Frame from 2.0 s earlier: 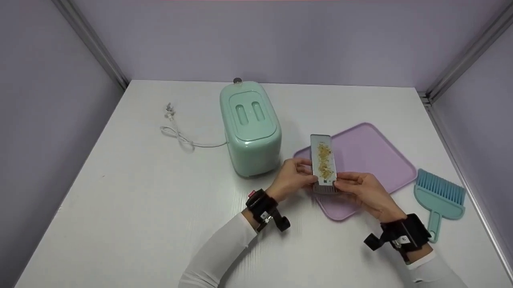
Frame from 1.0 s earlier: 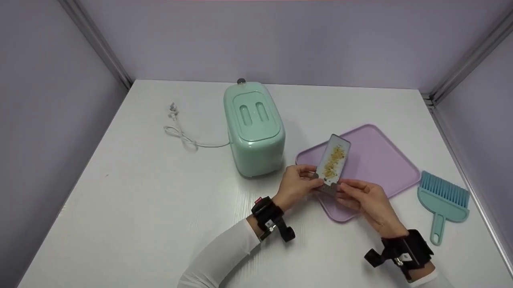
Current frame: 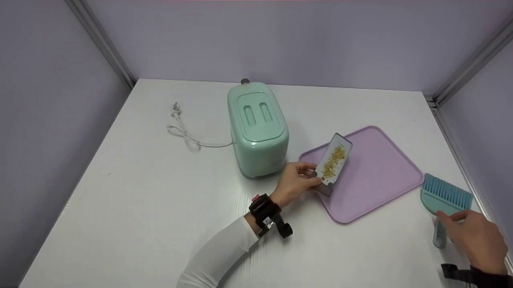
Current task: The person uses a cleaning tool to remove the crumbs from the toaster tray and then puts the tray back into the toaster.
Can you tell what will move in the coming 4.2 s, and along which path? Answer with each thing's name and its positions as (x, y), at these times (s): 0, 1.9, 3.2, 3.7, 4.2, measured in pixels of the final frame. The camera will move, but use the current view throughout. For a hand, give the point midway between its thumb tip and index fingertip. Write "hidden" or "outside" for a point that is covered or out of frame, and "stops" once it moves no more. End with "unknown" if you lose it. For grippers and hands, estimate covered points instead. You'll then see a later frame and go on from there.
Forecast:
gray metal crumb tray: (333, 162) (332, 163) (330, 162) (326, 171) (329, 162)
teal hand brush: (445, 204) (464, 180) (370, 161) (355, 162) (362, 161)
right hand: (444, 219) (474, 201) (391, 171) (378, 170) (384, 167)

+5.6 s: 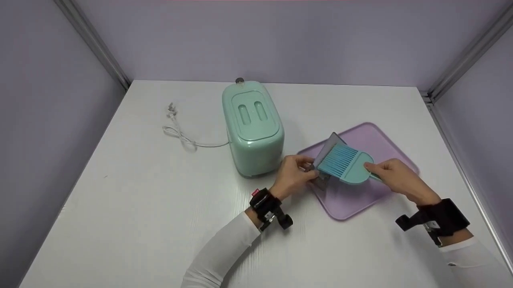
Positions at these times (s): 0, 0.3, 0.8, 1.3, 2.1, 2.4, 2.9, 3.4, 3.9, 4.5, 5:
teal hand brush: (351, 166) (354, 163) (365, 152) (356, 148) (370, 149) (366, 145) (353, 157) (355, 162) (366, 154) (357, 161) (356, 165)
right hand: (367, 172) (379, 171) (383, 162) (378, 155) (391, 158) (387, 155) (379, 165) (381, 168) (390, 162) (383, 168) (382, 171)

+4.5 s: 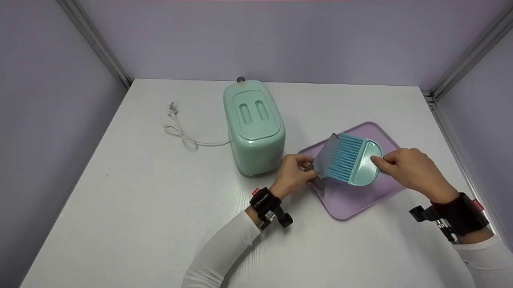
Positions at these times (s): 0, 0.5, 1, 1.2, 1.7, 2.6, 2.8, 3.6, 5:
teal hand brush: (358, 161) (357, 165) (366, 157) (369, 152) (373, 141) (364, 143) (369, 144) (373, 147) (372, 152)
right hand: (385, 168) (383, 171) (390, 165) (389, 162) (394, 155) (384, 153) (387, 155) (393, 158) (390, 163)

